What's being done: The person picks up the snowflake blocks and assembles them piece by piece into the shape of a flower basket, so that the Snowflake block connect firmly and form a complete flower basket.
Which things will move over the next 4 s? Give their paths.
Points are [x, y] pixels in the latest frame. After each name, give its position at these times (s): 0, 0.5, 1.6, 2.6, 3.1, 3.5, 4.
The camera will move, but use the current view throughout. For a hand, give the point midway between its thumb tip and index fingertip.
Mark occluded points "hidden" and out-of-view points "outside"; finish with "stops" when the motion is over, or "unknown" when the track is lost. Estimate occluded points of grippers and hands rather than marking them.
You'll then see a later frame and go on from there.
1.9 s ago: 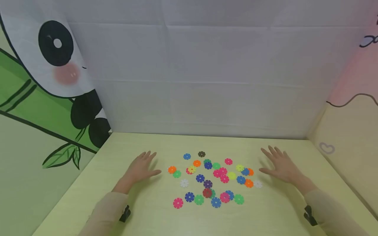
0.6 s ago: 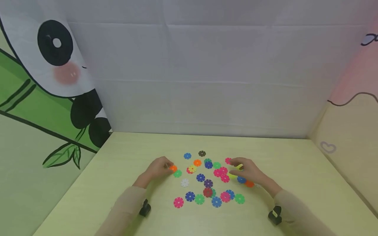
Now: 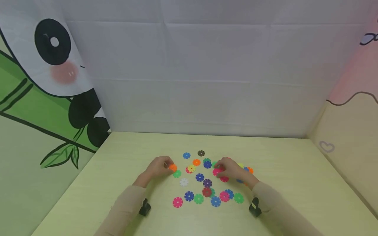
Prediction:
orange snowflake block: [173, 168] [176, 167] [198, 165] [196, 171] [194, 173] [198, 172] [202, 169]
pink snowflake block: [217, 172] [218, 170] [204, 164] [201, 167] [200, 168] [202, 166] [205, 163]
pink snowflake block: [224, 178] [224, 178] [224, 178] [224, 178] [225, 178] [223, 171] [209, 166]
left hand: [169, 168] [171, 166] [192, 163] [191, 169] [189, 170] [192, 169] [196, 166]
right hand: [210, 171] [211, 170] [199, 165] [217, 172] [218, 178] [216, 173] [204, 168]

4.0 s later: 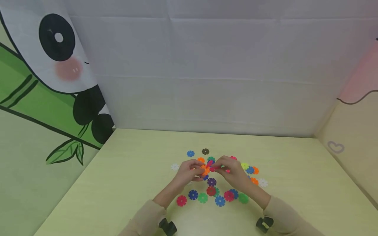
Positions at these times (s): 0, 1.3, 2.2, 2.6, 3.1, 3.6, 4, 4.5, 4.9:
pink snowflake block: [209, 165] [204, 167] [203, 167] [209, 164] [208, 164] [210, 166] [201, 166] stops
pink snowflake block: [213, 169] [208, 172] [208, 168] [215, 166] [214, 166] [215, 168] [206, 167] stops
green snowflake block: [243, 198] [243, 198] [230, 181] [219, 170] [217, 171] [217, 172] [209, 172] stops
right hand: [208, 170] [217, 177] [225, 181] [213, 172] [212, 172] [212, 174] [224, 188] [229, 191] [228, 186]

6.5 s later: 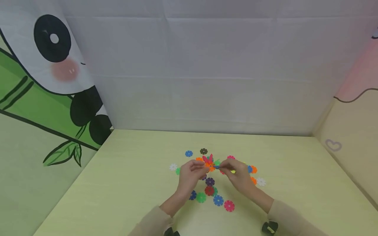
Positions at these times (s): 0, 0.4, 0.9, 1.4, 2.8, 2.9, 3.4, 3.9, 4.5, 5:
orange snowflake block: [210, 167] [212, 180] [201, 179] [200, 179] [207, 172] [207, 172] [210, 173] [205, 179] [201, 178] [212, 171]
pink snowflake block: [206, 159] [204, 174] [193, 172] [192, 172] [198, 170] [198, 170] [197, 173] [197, 175] [192, 174] hidden
pink snowflake block: [211, 159] [208, 171] [198, 171] [196, 172] [201, 166] [201, 166] [203, 167] [200, 173] [202, 171] [203, 169]
green snowflake block: [216, 163] [214, 171] [203, 170] [201, 169] [206, 163] [206, 163] [207, 163] [202, 170] [196, 169] [206, 163]
blue snowflake block: [217, 167] [218, 176] [207, 174] [206, 174] [210, 165] [210, 165] [213, 166] [207, 171] [202, 170] [211, 163]
blue snowflake block: hidden hidden [244, 178] [243, 177] [213, 171] [213, 171] [216, 171] [212, 174] [207, 173] [217, 165]
white snowflake block: [261, 182] [261, 182] [261, 182] [261, 182] [261, 182] [261, 182] [261, 182] [261, 181] [261, 180] [224, 173]
left hand: [201, 165] [206, 169] [195, 170] [193, 171] [199, 164] [199, 164] [199, 165] [197, 170] [193, 170] [203, 164]
right hand: [214, 169] [214, 176] [235, 173] [237, 177] [210, 172] [209, 172] [211, 172] [228, 173] [254, 181] [221, 173]

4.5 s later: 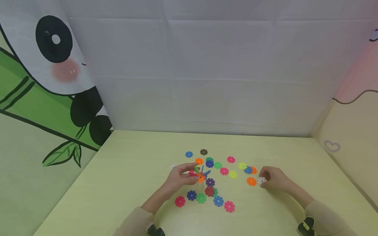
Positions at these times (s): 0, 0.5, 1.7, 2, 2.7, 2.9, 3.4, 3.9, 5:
orange snowflake block: [201, 178] [212, 171] [210, 169] [207, 168] [212, 172] [211, 173] [212, 176] [213, 177] [210, 169]
pink snowflake block: [193, 174] hidden [203, 175] [200, 173] [204, 179] [204, 179] [204, 182] [205, 183] [202, 175]
green snowflake block: [197, 170] [206, 163] [203, 162] [200, 161] [205, 166] [204, 166] [205, 169] [206, 170] [203, 162]
blue snowflake block: [203, 170] [211, 163] [210, 161] [208, 161] [210, 164] [210, 165] [210, 167] [211, 168] [210, 161]
blue snowflake block: [207, 173] [217, 165] [216, 162] [213, 161] [217, 165] [217, 165] [216, 170] [216, 170] [215, 162]
white snowflake block: [261, 180] [224, 172] [217, 169] [220, 168] [217, 170] [217, 170] [216, 173] hidden [217, 166]
left hand: [193, 170] [203, 164] [199, 162] [197, 161] [202, 165] [201, 165] [202, 167] [202, 168] [199, 161]
right hand: [254, 181] [221, 173] [212, 170] [215, 170] [212, 172] [212, 172] [211, 174] [211, 174] [211, 167]

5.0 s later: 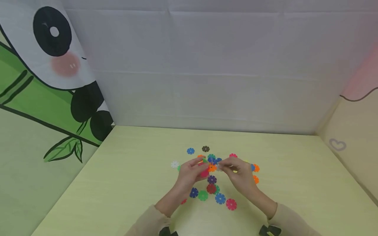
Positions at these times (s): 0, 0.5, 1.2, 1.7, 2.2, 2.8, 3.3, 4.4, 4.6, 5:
orange snowflake block: [212, 168] [215, 170] [208, 177] [206, 176] [213, 172] [211, 169] [214, 166] [204, 169] [204, 170] [209, 168]
pink snowflake block: [204, 174] [208, 178] [203, 185] [201, 185] [210, 181] [208, 178] [211, 176] [207, 178] [206, 178] [210, 178]
pink snowflake block: hidden [205, 169] hidden hidden hidden hidden hidden [199, 177] [198, 177] [203, 177]
green snowflake block: [205, 161] [208, 163] [199, 173] [197, 172] [201, 169] [200, 167] [203, 166] hidden hidden hidden
blue snowflake block: [212, 160] [213, 162] [203, 169] [203, 168] [206, 165] hidden hidden [196, 164] [196, 165] [201, 164]
blue snowflake block: [218, 161] [219, 162] [209, 169] [208, 168] [210, 164] [206, 161] [209, 159] [201, 162] [201, 162] [205, 162]
white snowflake block: [220, 167] [220, 167] [214, 173] [213, 172] [216, 166] [212, 163] hidden hidden hidden [212, 161]
orange snowflake block: [256, 179] [256, 179] [256, 179] [255, 178] [221, 171] [219, 167] [219, 165] [212, 166] [211, 166] [216, 166]
pink snowflake block: [232, 205] [232, 205] [232, 205] [232, 205] [232, 205] [232, 205] [232, 205] [232, 203] [233, 203] [225, 178]
left hand: [201, 160] [204, 163] [202, 170] [201, 169] [204, 164] [202, 161] [204, 159] [195, 163] [195, 163] [199, 164]
right hand: [213, 166] [214, 168] [240, 172] [247, 177] [214, 172] [213, 169] [213, 167] [225, 201] [226, 202] [219, 178]

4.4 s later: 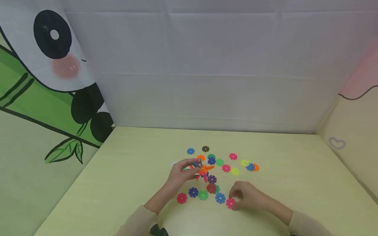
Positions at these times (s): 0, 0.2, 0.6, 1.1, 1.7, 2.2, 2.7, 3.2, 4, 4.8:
orange snowflake block: [203, 170] [203, 171] [207, 169] [212, 168] [212, 166] [213, 168] [209, 164] [205, 169] [206, 168] [210, 173]
pink snowflake block: [206, 179] [205, 179] [209, 179] [214, 177] [215, 174] [218, 175] [210, 173] [207, 177] [208, 177] [208, 181]
pink snowflake block: [198, 178] [197, 178] [202, 178] [207, 176] [209, 174] [211, 176] [205, 174] [199, 177] stops
blue snowflake block: [196, 165] [196, 166] [200, 165] [203, 164] [203, 164] [204, 165] [199, 162] [196, 164] [197, 164] [200, 165]
blue snowflake block: [200, 163] [200, 163] [204, 163] [207, 161] [207, 159] [208, 161] [203, 157] [201, 161] [202, 160] [207, 165]
orange snowflake block: [210, 167] [210, 168] [214, 167] [218, 165] [218, 163] [220, 165] [215, 162] [211, 166] [213, 166] [216, 172]
pink snowflake block: [231, 204] [232, 204] [224, 179] [219, 170] [219, 169] [220, 170] [215, 169] [211, 173] [212, 173] [214, 179]
blue snowflake block: [250, 167] [250, 167] [250, 167] [250, 167] [250, 167] [250, 167] [250, 167] [250, 167] [246, 162] [218, 159]
left hand: [194, 164] [194, 164] [198, 165] [201, 163] [201, 161] [203, 163] [200, 158] [197, 161] [199, 161] [202, 163]
right hand: [224, 202] [225, 202] [218, 179] [214, 171] [214, 171] [213, 171] [215, 169] [247, 164] [241, 161] [214, 157]

